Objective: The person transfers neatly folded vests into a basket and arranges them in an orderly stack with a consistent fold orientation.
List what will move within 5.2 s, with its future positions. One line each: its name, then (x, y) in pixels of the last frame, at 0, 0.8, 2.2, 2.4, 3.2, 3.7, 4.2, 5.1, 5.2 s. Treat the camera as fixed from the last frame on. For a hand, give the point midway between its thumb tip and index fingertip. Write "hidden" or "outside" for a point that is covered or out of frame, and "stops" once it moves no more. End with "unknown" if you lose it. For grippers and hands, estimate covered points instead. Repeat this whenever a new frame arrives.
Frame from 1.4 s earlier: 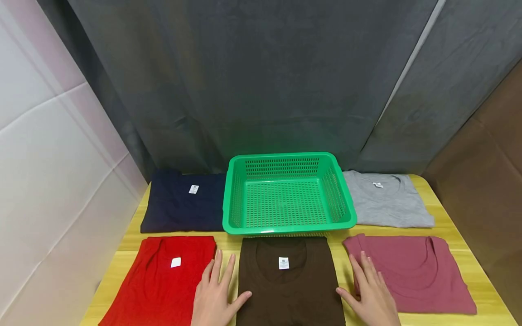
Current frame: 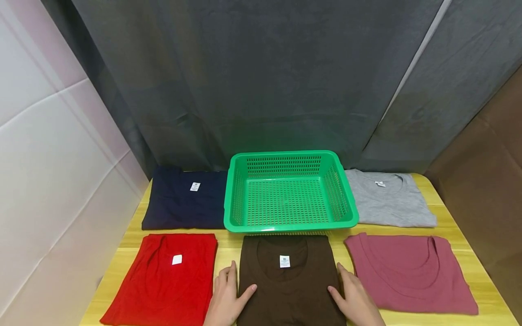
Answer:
left hand: (233, 272) (237, 272) (240, 272) stops

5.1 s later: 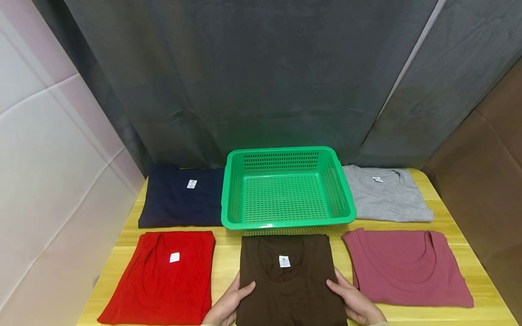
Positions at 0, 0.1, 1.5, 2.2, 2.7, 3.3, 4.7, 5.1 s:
folded brown vest: (290, 282) (291, 282) (291, 288) (292, 288) (293, 285) (294, 281) (291, 259) (291, 256)
left hand: (243, 270) (243, 269) (238, 273) (237, 273) (237, 272) (238, 267) (236, 246) (235, 244)
right hand: (315, 269) (316, 270) (323, 275) (325, 275) (327, 274) (328, 270) (326, 247) (325, 243)

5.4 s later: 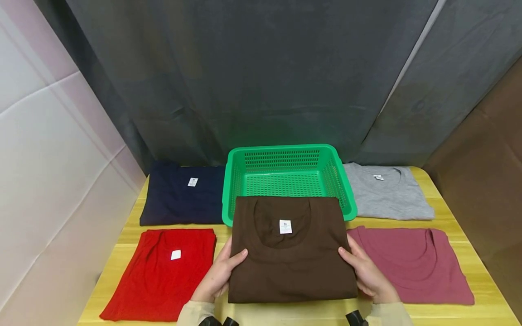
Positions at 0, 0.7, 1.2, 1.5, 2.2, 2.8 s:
folded brown vest: (291, 248) (291, 238) (291, 231) (290, 228) (291, 220) (291, 212)
left hand: (236, 236) (236, 227) (236, 220) (235, 217) (238, 208) (239, 202)
right hand: (325, 236) (322, 225) (322, 218) (320, 214) (319, 205) (316, 196)

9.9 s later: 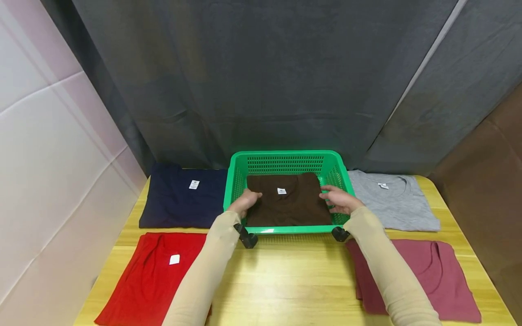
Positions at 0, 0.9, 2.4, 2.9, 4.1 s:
left hand: (244, 191) (244, 192) (212, 233) (199, 258) (141, 261)
right hand: (308, 191) (313, 194) (320, 234) (328, 243) (299, 263)

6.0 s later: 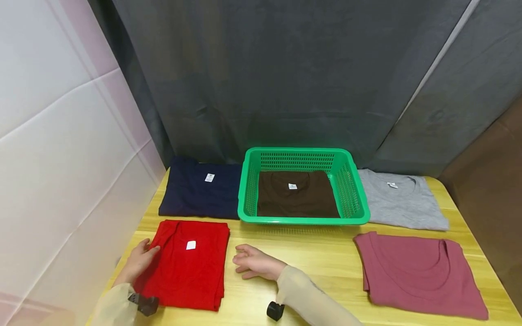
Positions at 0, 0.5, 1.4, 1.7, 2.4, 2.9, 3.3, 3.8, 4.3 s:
left hand: (143, 241) (147, 240) (150, 244) (152, 243) (156, 243) (157, 242) (156, 242) (154, 242) (151, 240)
right hand: (224, 253) (218, 250) (211, 251) (208, 252) (203, 254) (201, 255) (200, 255) (201, 254) (199, 250)

